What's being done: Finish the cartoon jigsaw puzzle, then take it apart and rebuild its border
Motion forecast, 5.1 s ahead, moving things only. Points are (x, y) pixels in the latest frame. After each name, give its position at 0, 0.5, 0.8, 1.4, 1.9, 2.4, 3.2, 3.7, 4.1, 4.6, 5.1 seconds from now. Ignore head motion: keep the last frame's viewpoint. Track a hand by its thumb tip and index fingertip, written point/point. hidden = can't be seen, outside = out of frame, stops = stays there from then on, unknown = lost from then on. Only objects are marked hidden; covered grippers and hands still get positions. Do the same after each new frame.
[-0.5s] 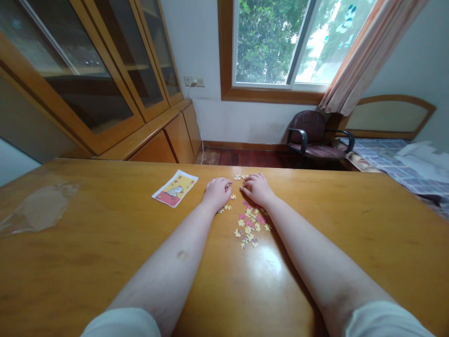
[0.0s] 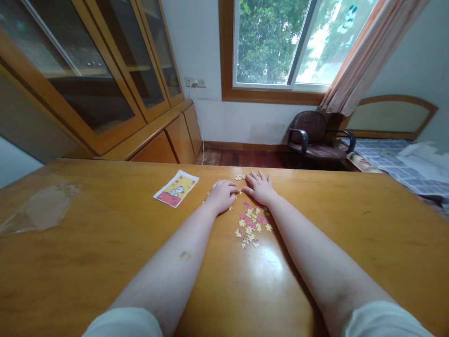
left hand: (233, 193)/(239, 193) (227, 189)/(232, 189) (231, 193)/(239, 189) (235, 195)/(243, 197) (231, 192)/(238, 193) (230, 190)/(234, 190) (237, 193)/(238, 189) (231, 186)/(233, 187) (217, 176)/(223, 179) (209, 176)/(214, 173) (232, 210)/(225, 181)
right hand: (243, 187)/(245, 176) (248, 182)/(246, 179) (248, 190)/(242, 189) (247, 187)/(245, 186) (243, 188)/(241, 189) (243, 185)/(244, 185) (242, 182)/(242, 173) (240, 184)/(241, 176) (246, 184)/(248, 185) (246, 197)/(248, 198) (236, 196)/(236, 194)

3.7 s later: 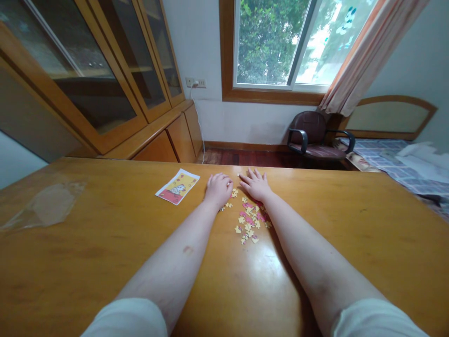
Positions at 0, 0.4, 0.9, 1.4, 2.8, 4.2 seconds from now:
left hand: (230, 184)/(233, 185) (218, 174)/(223, 177) (210, 173)/(215, 170) (232, 207)/(225, 180) (237, 208)/(234, 194) (234, 221)/(246, 221)
right hand: (240, 183)/(241, 175) (245, 183)/(247, 184) (246, 195)/(248, 196) (236, 194)/(236, 193) (250, 208)/(251, 193) (272, 223)/(265, 223)

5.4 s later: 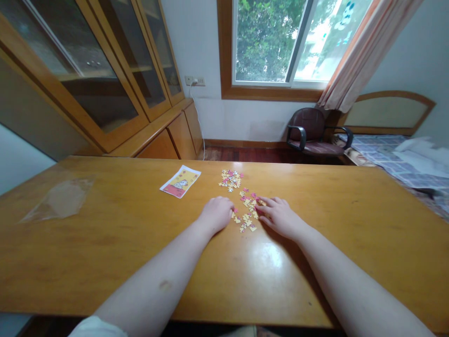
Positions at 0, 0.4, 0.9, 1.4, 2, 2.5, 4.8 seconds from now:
left hand: (229, 210)/(233, 212) (230, 213)/(234, 215) (234, 216)/(234, 217) (243, 228)/(239, 223) (248, 212)/(248, 198) (248, 211)/(247, 200) (231, 214)/(232, 218)
right hand: (260, 216)/(255, 209) (261, 214)/(259, 214) (263, 221)/(265, 220) (262, 245)/(265, 240) (256, 210)/(255, 195) (257, 206)/(257, 192) unknown

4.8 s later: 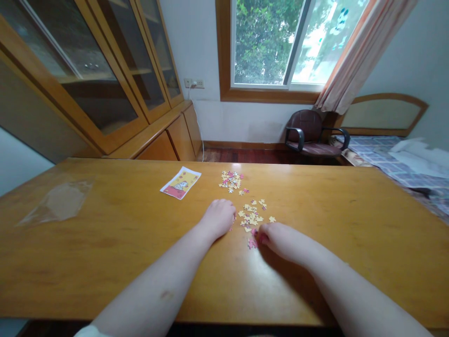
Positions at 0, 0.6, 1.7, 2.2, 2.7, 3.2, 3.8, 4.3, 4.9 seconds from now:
bunch of yellow puzzle pieces: (253, 215) (253, 215) (256, 209) (252, 202) (244, 198) (255, 198) (265, 191) (262, 190) (261, 189)
left hand: (232, 215)/(233, 218) (227, 203)/(232, 204) (240, 219)/(252, 220) (239, 208)/(244, 201) (235, 203)/(237, 197) (232, 201)/(236, 197) (231, 201)/(236, 197) (230, 201)/(235, 197) (228, 223)/(226, 212)

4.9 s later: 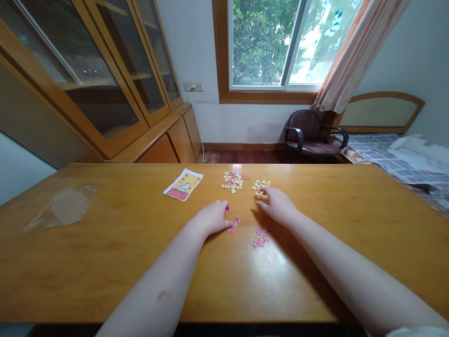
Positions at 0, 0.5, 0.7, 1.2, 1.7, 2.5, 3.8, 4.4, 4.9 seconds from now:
bunch of pink puzzle pieces: (261, 238) (254, 237) (256, 224) (256, 220) (256, 221) (257, 224) hidden hidden hidden
small bunch of pink puzzle pieces: (234, 225) (234, 224) (240, 220) (243, 214) (243, 216) (244, 216) (237, 213) hidden hidden
left hand: (231, 223)/(228, 213) (232, 231)/(234, 208) (244, 225)/(242, 214) (237, 213)/(243, 210) (238, 213)/(241, 211) (243, 218)/(246, 219) (234, 213)/(235, 212) (237, 214)/(237, 213) (237, 215)/(240, 215)
right hand: (257, 202)/(260, 190) (244, 242)/(246, 213) (246, 228)/(247, 207) (257, 219)/(256, 211) (256, 218)/(252, 215) (253, 210)/(257, 213) (249, 227)/(246, 221) (248, 227)/(245, 218) (246, 243)/(237, 228)

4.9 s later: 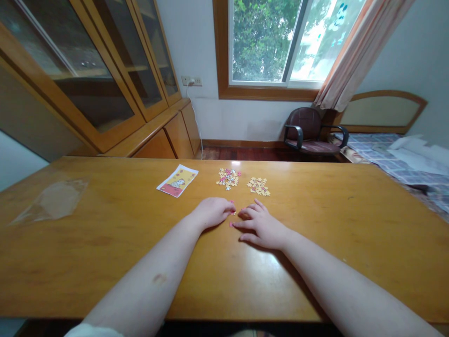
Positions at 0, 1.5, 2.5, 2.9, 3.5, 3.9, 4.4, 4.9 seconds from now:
left hand: (232, 213)/(235, 213) (233, 209)/(233, 209) (234, 215)/(235, 217) (232, 215)/(233, 218) (231, 216)/(231, 218) (232, 222)/(233, 216) (233, 223)/(233, 217) (235, 215)/(230, 215)
right hand: (239, 241)/(231, 226) (241, 242)/(233, 225) (241, 242)/(233, 226) (240, 244)/(234, 226) (240, 243)/(233, 226) (240, 243)/(234, 224) (254, 212)/(256, 214) (251, 218)/(252, 219)

